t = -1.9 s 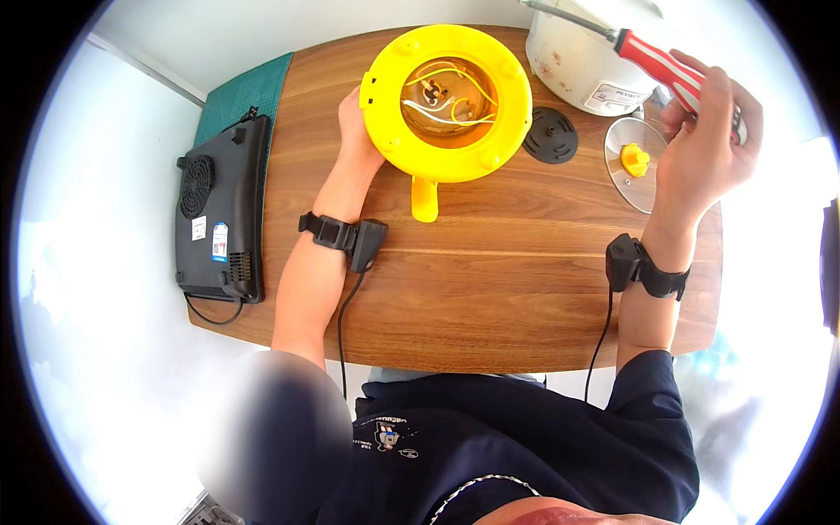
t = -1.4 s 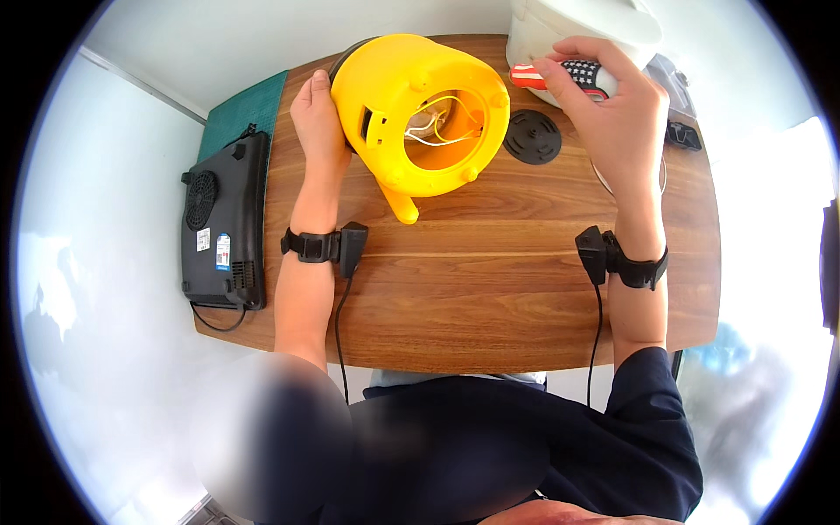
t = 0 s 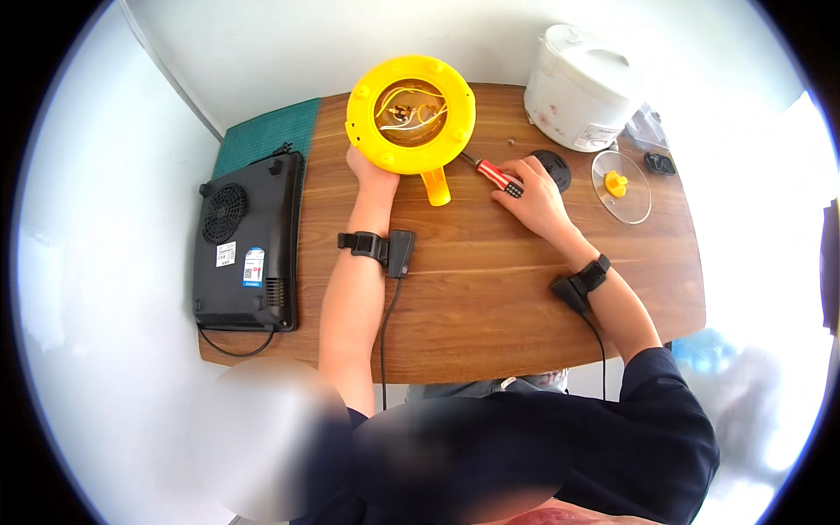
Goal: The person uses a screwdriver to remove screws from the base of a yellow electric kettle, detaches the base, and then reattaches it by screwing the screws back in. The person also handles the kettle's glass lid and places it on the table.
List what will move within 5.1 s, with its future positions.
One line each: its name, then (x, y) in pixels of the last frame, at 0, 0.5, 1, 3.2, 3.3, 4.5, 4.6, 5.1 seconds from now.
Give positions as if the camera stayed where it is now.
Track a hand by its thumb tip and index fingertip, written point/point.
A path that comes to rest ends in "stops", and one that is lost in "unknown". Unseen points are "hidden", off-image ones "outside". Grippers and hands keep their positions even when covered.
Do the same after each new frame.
yellow electric kettle: (411, 115) (408, 117) (461, 136) hidden hidden (457, 122) (457, 115) (454, 113)
stars-and-stripes screwdriver: (493, 175) (524, 170) stops
round black slotted base cover: (550, 169) (550, 169) (550, 169) (550, 169) (550, 169) (541, 89) (540, 65) (460, 91)
left hand: (360, 126)/(369, 113) (362, 124)/(373, 108) (409, 120)/(423, 115) unknown
right hand: (498, 195)/(504, 168) (520, 180)/(529, 159) (541, 176)/(547, 140) (588, 138)/(583, 119) (590, 139)/(585, 123) (561, 84)/(563, 70) (543, 66)/(566, 39) (468, 122)/(460, 98)

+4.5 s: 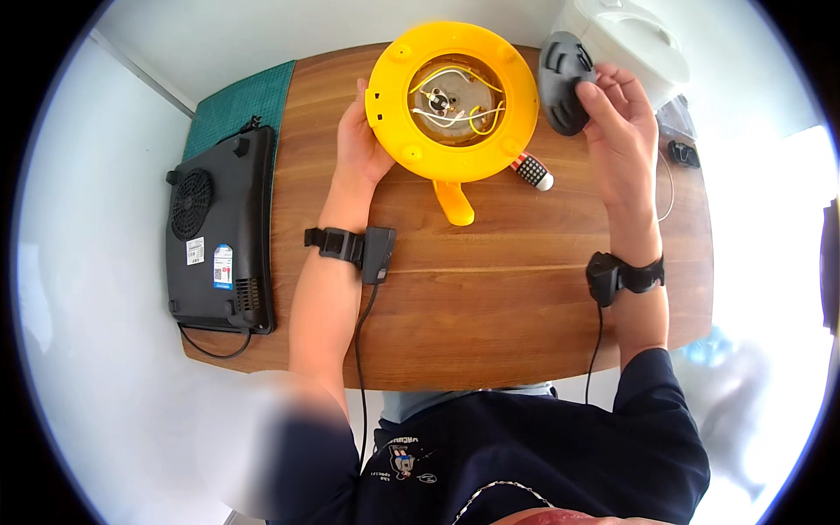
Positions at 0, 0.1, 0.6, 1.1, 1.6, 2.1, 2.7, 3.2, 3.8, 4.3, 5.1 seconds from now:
yellow electric kettle: (451, 102) (452, 94) (448, 90) (451, 95) (448, 98) (429, 99) (438, 103) (450, 102) (443, 111) (451, 112) (452, 110)
round black slotted base cover: (567, 83) (573, 55) (460, 69) (456, 82) (461, 87) (432, 95) (441, 98) (455, 97) (451, 108) (460, 109) (462, 107)
small metal screw: (520, 121) (520, 121) (520, 121) (520, 121) (520, 121) (520, 121) (539, 98) (526, 93) (497, 82) (461, 106) (460, 105)
right hand: (590, 77)/(592, 60) (571, 53)/(602, 25) (466, 108)/(459, 79) (459, 136)/(448, 97) (468, 134)/(455, 103) (552, 101)/(558, 103) (541, 106)/(546, 106) (541, 109)/(540, 108) (496, 91)/(500, 73) (474, 112)/(478, 108) (475, 112)/(472, 102)

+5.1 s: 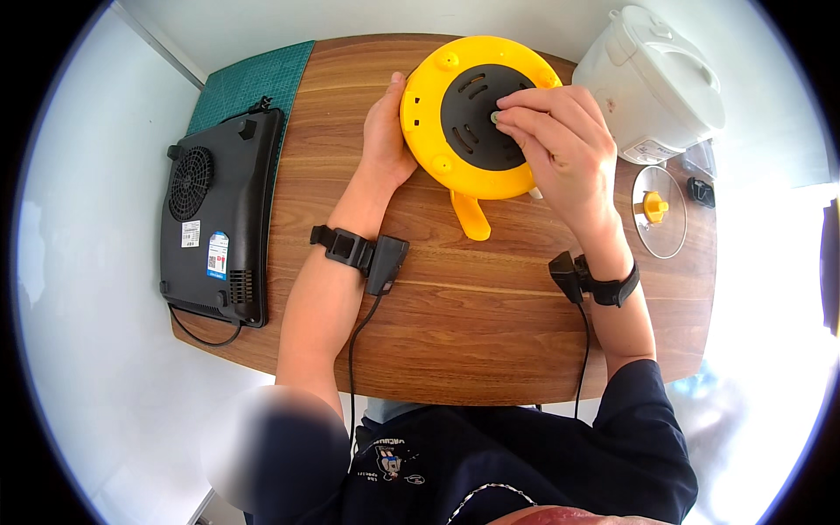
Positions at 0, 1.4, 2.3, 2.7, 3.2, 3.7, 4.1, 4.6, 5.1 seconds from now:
yellow electric kettle: (480, 118) (480, 121) (487, 123) (486, 123) (475, 105) (475, 104) (454, 92) (465, 101) (484, 118)
stars-and-stripes screwdriver: (535, 193) (535, 193) (535, 193) (535, 193) (535, 193) (535, 193) (535, 149) (643, 69) (670, 130)
round black slotted base cover: (492, 117) (490, 120) (499, 123) (497, 123) (485, 99) (482, 98) (459, 80) (472, 92) (489, 111)
small metal screw: (496, 117) (497, 123) hidden hidden (495, 104) (481, 98) (458, 80) (471, 92) (489, 111)
left hand: (393, 81)/(434, 81) (390, 82)/(432, 81) (389, 80)/(439, 78) (392, 79)/(444, 79) (387, 80)/(429, 74) (383, 82)/(423, 74) (368, 84)/(405, 70) (376, 84)/(412, 75) (404, 86)/(435, 86)
right hand: (510, 126)/(509, 116) (513, 125)/(514, 120) (517, 128)/(521, 121) (514, 135)/(521, 127) (515, 136)/(510, 110) (536, 105)/(533, 92) (522, 163)/(549, 138) (638, 94)/(650, 68) (715, 150)/(777, 128)

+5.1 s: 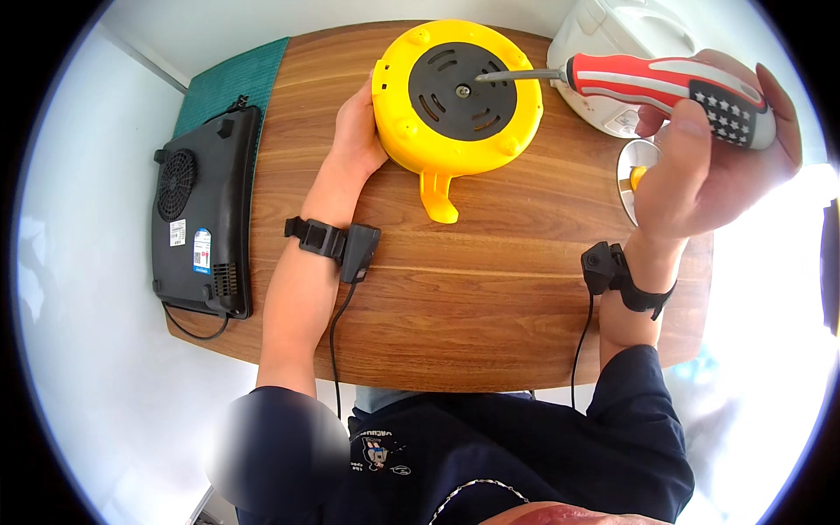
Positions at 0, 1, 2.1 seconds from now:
stars-and-stripes screwdriver: (630, 81) (585, 79) outside
small metal screw: (462, 92) (464, 97) (449, 66)
right hand: (690, 104)/(760, 78) (610, 80)/(695, 33) unknown

